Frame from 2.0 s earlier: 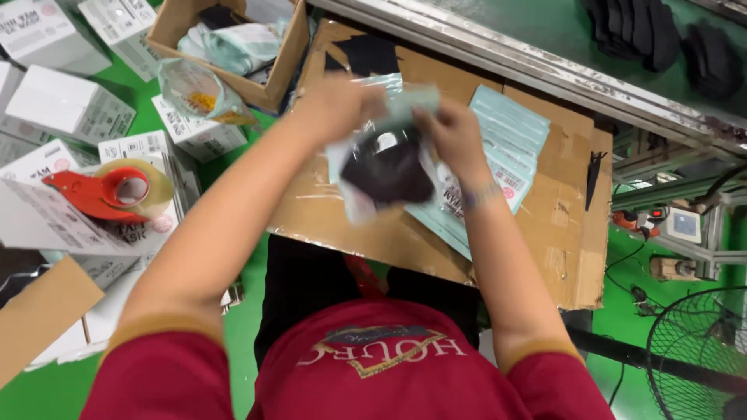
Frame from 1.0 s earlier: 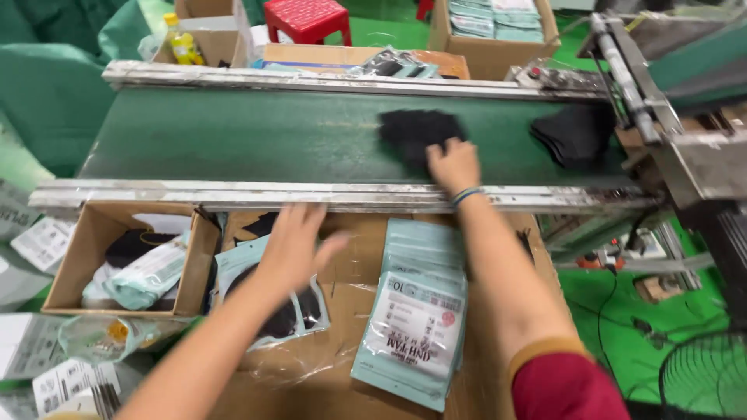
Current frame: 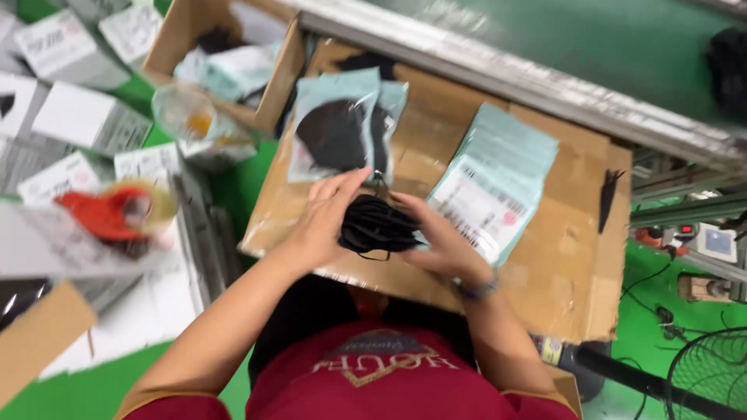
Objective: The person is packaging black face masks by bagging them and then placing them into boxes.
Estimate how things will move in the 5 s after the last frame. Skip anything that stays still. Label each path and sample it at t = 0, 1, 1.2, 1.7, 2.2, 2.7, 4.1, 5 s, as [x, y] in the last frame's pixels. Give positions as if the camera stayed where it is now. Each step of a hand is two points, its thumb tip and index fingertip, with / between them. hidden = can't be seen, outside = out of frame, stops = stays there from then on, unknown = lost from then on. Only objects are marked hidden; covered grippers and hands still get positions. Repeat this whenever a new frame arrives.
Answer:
teal pouch of black masks: [335, 126] [335, 126] [335, 126] [335, 126] [335, 126] [335, 126] [335, 126] [335, 143]
teal pouch of black masks: [385, 131] [385, 131] [385, 131] [385, 131] [385, 131] [385, 131] [385, 131] [362, 135]
stack of black masks: [378, 225] [408, 292] [364, 363] [438, 302] [420, 265] [426, 234] hidden [343, 120]
teal zip pouch with clear window: [481, 208] [481, 208] [481, 208] [478, 206] [474, 230] [463, 241] [411, 296] [341, 114]
left hand: [368, 238]/[365, 167] [379, 360]/[397, 264] [359, 353]/[393, 311] [422, 310]/[430, 276] [403, 277]/[413, 260] [412, 243]/[412, 232] [396, 296]/[390, 289] [335, 127]/[284, 99]
right hand: [404, 249]/[397, 193] [392, 311]/[391, 280] [429, 290]/[424, 265] [459, 245]/[464, 237] [470, 245]/[456, 235] [408, 264]/[416, 227] [431, 291]/[430, 287] [366, 104]/[399, 98]

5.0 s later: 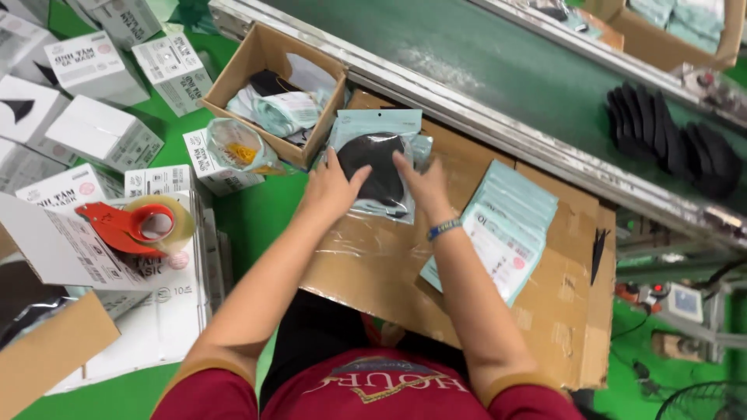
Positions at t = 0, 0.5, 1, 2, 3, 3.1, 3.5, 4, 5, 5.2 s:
teal pouch of black masks: [371, 185] [369, 197] [220, 248] hidden hidden hidden hidden hidden hidden hidden
teal pouch of black masks: [398, 180] [386, 182] [247, 207] hidden hidden hidden hidden hidden hidden hidden
stack of black masks: [373, 166] [364, 231] [201, 309] outside hidden hidden hidden hidden hidden hidden
teal zip pouch with clear window: [375, 161] [364, 229] [192, 315] [4, 269] hidden hidden hidden hidden hidden hidden
stack of black masks: [644, 123] [644, 123] [644, 123] [644, 123] [644, 123] [703, 44] [715, 63] [451, 234] [463, 298] [413, 272]
left hand: [370, 172]/[325, 143] [350, 244]/[323, 166] [179, 305]/[152, 231] [76, 255]/[27, 233] [545, 85]/[504, 85] [581, 81]/[536, 79] [584, 111]/[579, 67] [406, 254]/[416, 192] [422, 320]/[430, 289] [407, 289]/[408, 266]
right hand: [398, 155]/[425, 152] [387, 247]/[390, 208] [305, 330]/[275, 257] [391, 332]/[380, 295] [564, 119]/[586, 118] [568, 120]/[586, 114] [617, 118]/[624, 117] [431, 256]/[428, 220] [436, 323]/[431, 292] [491, 291]/[492, 277]

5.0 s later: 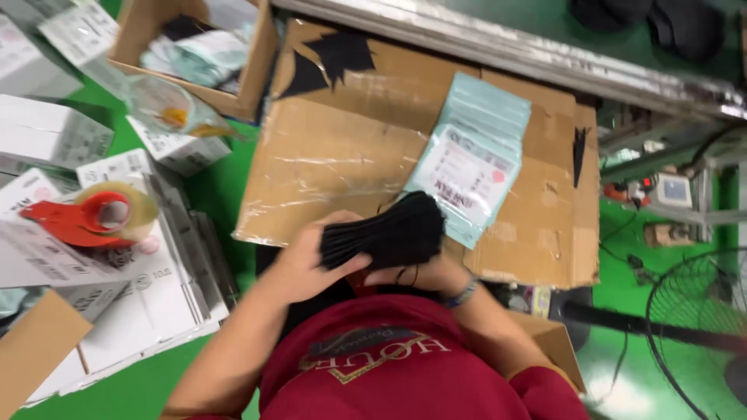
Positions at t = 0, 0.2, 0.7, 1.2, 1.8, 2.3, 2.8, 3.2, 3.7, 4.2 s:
stack of black masks: [383, 236] [326, 219] [435, 284] [428, 264] [406, 193] [404, 229] [402, 264] [329, 154] stops
teal zip pouch with clear window: [462, 181] [462, 181] [460, 178] [458, 188] [426, 190] [403, 276] [408, 251] [324, 150] stops
stack of black masks: [609, 13] [609, 13] [609, 13] [609, 13] [609, 13] [609, 13] [609, 13] [609, 13] outside [408, 182]
left hand: [357, 267]/[364, 233] [343, 238]/[346, 213] [416, 288]/[424, 272] [408, 270]/[421, 250] [394, 212]/[401, 200] [402, 282]/[402, 273] [395, 226]/[385, 220] [401, 45]/[394, 16] outside [391, 201]/[383, 125]
right hand: [381, 267]/[370, 236] [444, 224]/[444, 210] [454, 219]/[456, 202] [453, 195]/[441, 189] [402, 227]/[403, 191] [417, 271]/[410, 252] [434, 219]/[434, 219] [509, 19]/[524, 1] outside [417, 209]/[413, 175]

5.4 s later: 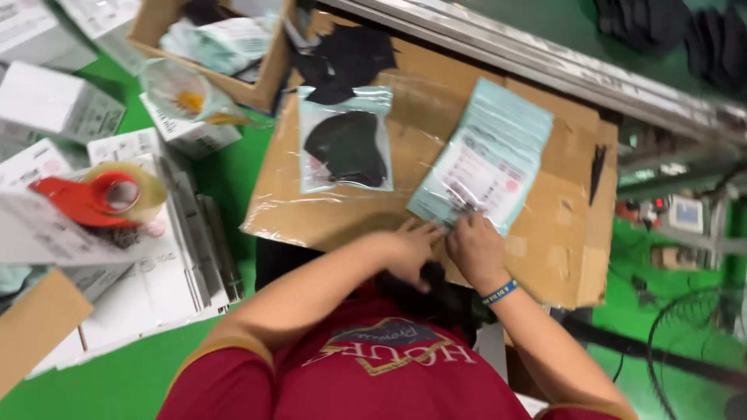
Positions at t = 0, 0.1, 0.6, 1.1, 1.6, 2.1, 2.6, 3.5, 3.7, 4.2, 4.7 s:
white cardboard mask box: [35, 282] [35, 282] [35, 282] [35, 282] [35, 282] [35, 282] [35, 282] [35, 282] [35, 282] outside outside
stack of black masks: [441, 292] [440, 298] [414, 241] [429, 214] [418, 256] [406, 302] [347, 161] outside outside outside hidden
teal zip pouch with clear window: [473, 184] [478, 189] [464, 200] [455, 206] [430, 303] [416, 292] [358, 150] outside outside outside hidden
left hand: [424, 292]/[430, 265] [421, 299]/[425, 277] [401, 252]/[411, 235] [414, 236]/[421, 223] [418, 308]/[427, 291] [382, 265]/[378, 258] [334, 152]/[293, 131] outside outside outside outside
right hand: [457, 231]/[461, 222] [463, 232]/[467, 220] [467, 228]/[454, 215] [415, 250]/[412, 215] [429, 292]/[428, 280] [447, 256]/[441, 254] [362, 138]/[370, 136] [320, 193]/[304, 185] [271, 214]/[260, 203] outside outside

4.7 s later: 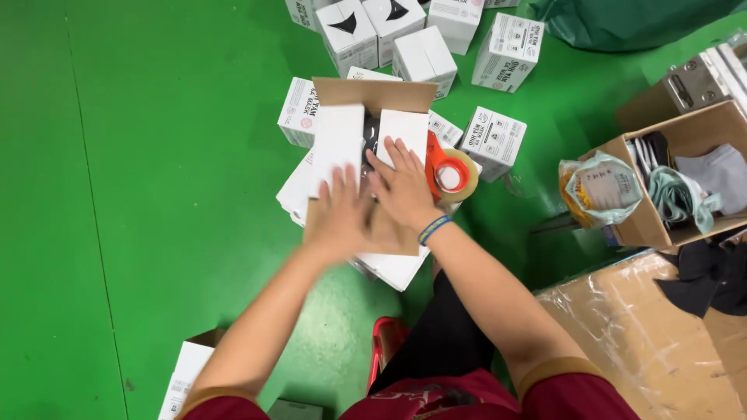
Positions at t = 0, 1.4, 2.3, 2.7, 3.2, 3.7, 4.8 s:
white cardboard mask box: [370, 161] [348, 171] [322, 180] [356, 184] [356, 184] [356, 184] [351, 178]
black triangular fabric scrap: hidden hidden outside [697, 280] [598, 318] [451, 333] [357, 170]
left hand: [359, 203]/[343, 167] [315, 168]/[302, 148] [275, 175]/[274, 174] [528, 297]/[541, 212] [561, 332]/[576, 275] [439, 329]/[440, 318] [359, 180]/[333, 146]
right hand: [373, 180]/[371, 151] [490, 214]/[504, 191] outside [689, 269]/[670, 271] [638, 297]/[620, 287] [607, 271]/[638, 236] [372, 210]/[388, 153]

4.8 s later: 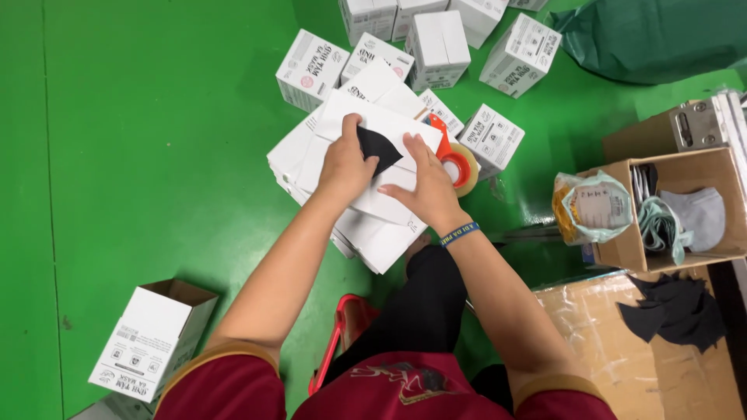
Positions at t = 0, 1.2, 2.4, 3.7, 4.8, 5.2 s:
white cardboard mask box: [371, 157] [345, 182] [354, 181] [361, 163] [361, 174] [366, 168]
orange tape dispenser: [453, 162] [496, 172] [463, 171] [402, 162] [537, 217] [475, 210]
black triangular fabric scrap: [378, 150] [366, 167] stops
left hand: [373, 159]/[353, 118] [367, 185]/[362, 145] [342, 124]/[350, 125] [326, 116]/[322, 124] [326, 125]/[300, 95] [329, 126]/[308, 93]
right hand: [382, 193]/[409, 138] [509, 173]/[504, 181] [486, 176]/[484, 179] [400, 162]/[432, 178] [549, 212]/[553, 213] [486, 167]/[487, 187]

